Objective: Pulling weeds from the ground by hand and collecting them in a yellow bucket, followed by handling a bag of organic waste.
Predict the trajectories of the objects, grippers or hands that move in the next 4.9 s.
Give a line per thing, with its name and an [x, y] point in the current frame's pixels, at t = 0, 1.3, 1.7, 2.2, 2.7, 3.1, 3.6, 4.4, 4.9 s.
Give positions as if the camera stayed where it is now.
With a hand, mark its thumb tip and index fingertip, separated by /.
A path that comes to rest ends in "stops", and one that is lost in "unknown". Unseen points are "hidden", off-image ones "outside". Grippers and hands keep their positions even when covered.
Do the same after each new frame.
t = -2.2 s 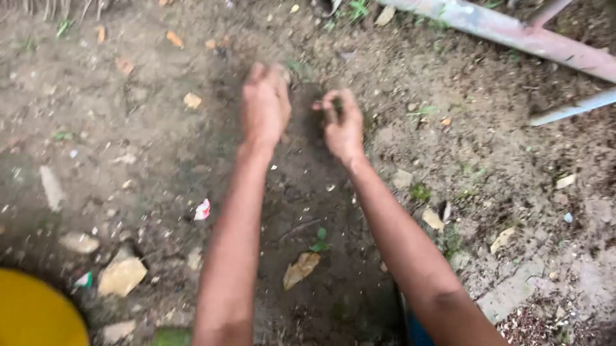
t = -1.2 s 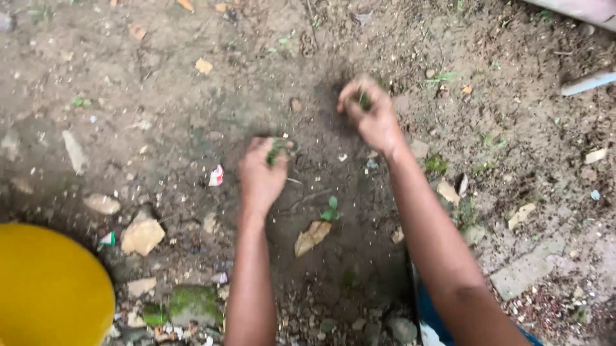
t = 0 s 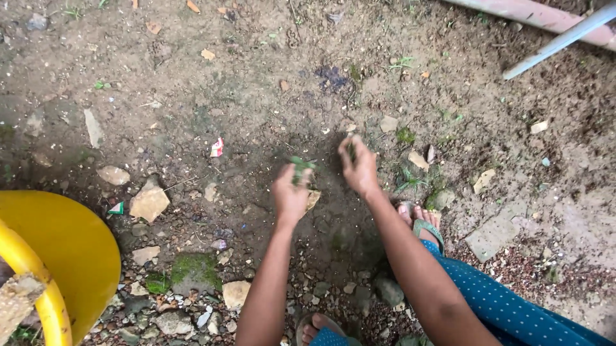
bunch of broad-leaved weeds: [301, 170] [292, 179] [309, 179] [355, 165] [400, 152] [401, 184] [413, 163] [431, 176] [416, 149]
bunch of grassy weeds: [351, 152] [331, 177] [397, 182] [445, 140] [475, 118] [497, 140] [516, 161] [447, 170] [454, 173]
left hand: [309, 175]/[308, 166] [291, 194]/[289, 170] [316, 194]/[308, 174] [356, 183]/[348, 165] [369, 161]/[376, 166] [389, 184]/[388, 182] [408, 178]/[403, 163] [425, 185]/[431, 170] [423, 160]/[421, 147]
right hand: [340, 152]/[339, 150] [323, 172]/[318, 170] [390, 173]/[395, 169] [434, 128]/[429, 138] [460, 117]/[483, 137] [411, 198]/[407, 182] [503, 153]/[504, 150] [442, 171]/[440, 165] [442, 177]/[449, 173]

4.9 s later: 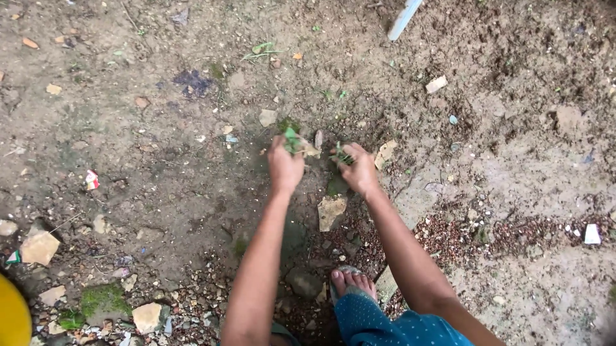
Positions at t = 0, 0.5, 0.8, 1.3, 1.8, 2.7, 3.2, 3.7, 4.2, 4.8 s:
bunch of broad-leaved weeds: [292, 140] [288, 144] [291, 133] [318, 117] [321, 94] [324, 127] [326, 96] [315, 93] [336, 106] [274, 96]
bunch of grassy weeds: [342, 156] [354, 148] [341, 148] [341, 103] [337, 93] [343, 94] [339, 74] [340, 62] [356, 111] [353, 95]
left hand: [302, 151]/[297, 137] [288, 158]/[282, 142] [294, 151]/[282, 127] [313, 132]/[311, 113] [313, 107]/[311, 87] [320, 121]/[316, 136] [320, 110]/[322, 94] [317, 104]/[314, 90] [329, 120]/[334, 101] [280, 101]/[276, 90]
right hand: [331, 162]/[337, 157] [350, 153]/[346, 147] [337, 153]/[335, 148] [335, 112]/[338, 105] [333, 100]/[331, 92] [340, 100]/[341, 95] [339, 86]/[337, 79] [337, 71]/[333, 64] [355, 120]/[354, 111] [341, 94]/[338, 90]

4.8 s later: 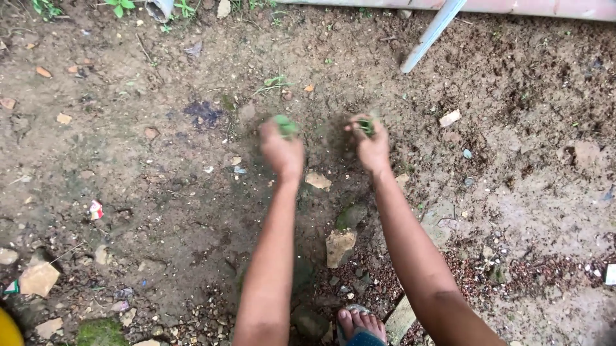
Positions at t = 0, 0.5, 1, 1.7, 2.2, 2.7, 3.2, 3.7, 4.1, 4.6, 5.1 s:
bunch of broad-leaved weeds: [285, 126] [282, 126] [268, 96] [221, 130] [205, 119] [244, 128] [252, 99] [282, 104] [256, 110] [238, 161] [243, 167]
bunch of grassy weeds: [365, 127] [301, 112] [296, 110] [293, 109] [289, 122] [288, 124] [288, 124] [292, 126] [313, 109] [289, 150] [283, 140]
left hand: [291, 131]/[287, 121] [279, 139]/[278, 123] [263, 110]/[262, 92] [241, 138]/[218, 127] [221, 124]/[202, 112] [242, 142]/[240, 122] [252, 121]/[244, 95] [270, 113]/[271, 99] [271, 127]/[260, 110] [250, 172]/[246, 163] [257, 171]/[253, 164]
right hand: [353, 126]/[350, 122] [288, 116]/[289, 112] [295, 121]/[291, 106] [295, 122]/[291, 107] [292, 130]/[290, 119] [294, 133]/[288, 119] [297, 133]/[290, 119] [298, 133]/[293, 120] [308, 120]/[302, 109] [288, 164]/[279, 150] [288, 144]/[280, 136]

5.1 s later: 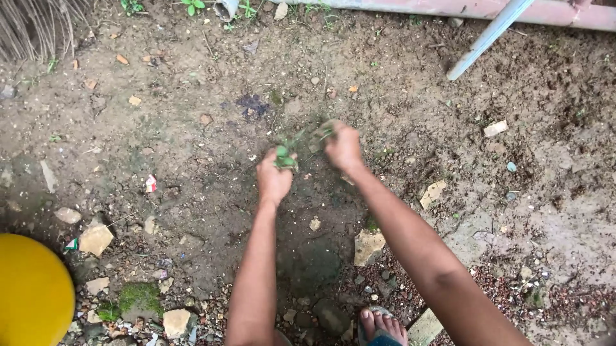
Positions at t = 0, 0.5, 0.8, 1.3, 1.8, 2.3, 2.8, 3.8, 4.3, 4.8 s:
bunch of broad-leaved weeds: [284, 158] [281, 129] [286, 127] [268, 90] [219, 17] [253, 1] [306, 15] [296, 8] [334, 28] outside
bunch of grassy weeds: [322, 136] [324, 154] [341, 137] [363, 83] [356, 93] [357, 97] [361, 94] [358, 87] [374, 20] [313, 2]
left hand: [296, 162]/[293, 155] [286, 139]/[275, 125] [291, 142]/[284, 128] [264, 106]/[262, 90] [227, 51]/[222, 31] [243, 20]/[235, 23] [305, 34]/[302, 10] [306, 13]/[305, 5] [323, 39]/[327, 27] [292, 4]/[288, 2]
right hand: [327, 140]/[320, 132] [330, 166]/[328, 149] [342, 144]/[337, 136] [366, 93]/[365, 85] [365, 107]/[360, 96] [369, 99]/[370, 104] [377, 102]/[368, 107] [356, 97]/[360, 86] [366, 23]/[367, 16] [312, 10]/outside

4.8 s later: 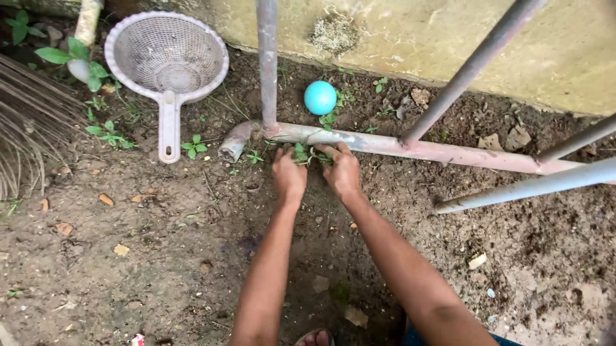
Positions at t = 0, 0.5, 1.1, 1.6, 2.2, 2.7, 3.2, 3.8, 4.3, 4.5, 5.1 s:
bunch of broad-leaved weeds: [300, 154] [298, 155] [299, 158] [254, 164] [196, 189] [221, 170] [198, 141] [217, 123] [242, 77] [273, 77] [210, 58]
bunch of grassy weeds: [322, 157] [331, 143] [329, 145] [273, 149] [278, 135] [254, 149] [279, 170] [308, 115] [308, 110] [308, 112] [316, 105]
turquoise ball: [321, 98] [321, 98] [321, 98] [321, 98] [321, 98] [321, 98] [321, 98] [321, 98] [321, 98] [321, 98] [340, 82]
left hand: [303, 161]/[297, 152] [294, 168]/[294, 147] [296, 169]/[296, 156] [261, 173]/[248, 157] [211, 186]/[210, 179] [231, 174]/[226, 169] [205, 162]/[200, 165] [223, 136]/[215, 120] [248, 83]/[243, 78] [244, 69]/[245, 76] [226, 30]/[226, 54]
right hand: [321, 163]/[313, 150] [326, 149]/[322, 141] [319, 146]/[316, 145] [271, 155]/[264, 143] [272, 140]/[270, 137] [259, 156]/[250, 148] [273, 181]/[271, 168] [309, 129]/[303, 113] [308, 124]/[306, 110] [308, 122]/[308, 108] [331, 123]/[324, 127]

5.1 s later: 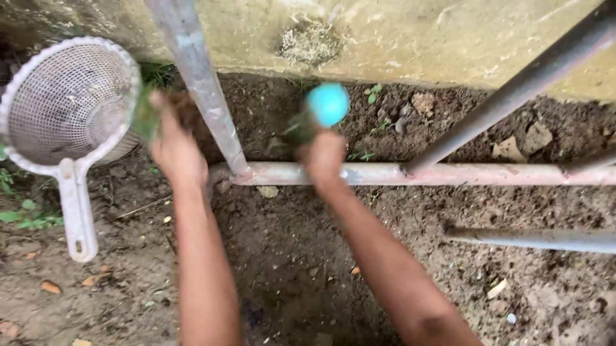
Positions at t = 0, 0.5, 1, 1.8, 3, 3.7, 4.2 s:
bunch of broad-leaved weeds: [146, 113] [290, 106] [317, 100] [308, 97] [309, 143] [309, 145] [314, 147]
bunch of grassy weeds: [300, 130] [341, 119] [362, 102] [369, 99] [326, 114] [326, 131] [394, 107]
turquoise ball: [327, 104] [390, 106] [390, 106] [390, 106] [390, 106] [390, 106] [423, 95]
left hand: [157, 80]/[171, 96] [291, 122]/[281, 105] [308, 110]/[308, 93] [313, 108]/[317, 94] [299, 154]/[300, 139] [305, 166]/[304, 157] [304, 161]/[300, 148]
right hand: [320, 151]/[313, 155] [328, 131]/[335, 111] [346, 103]/[351, 91] [366, 106]/[366, 95] [331, 119]/[324, 113] [332, 141]/[322, 128] [382, 129]/[380, 109]

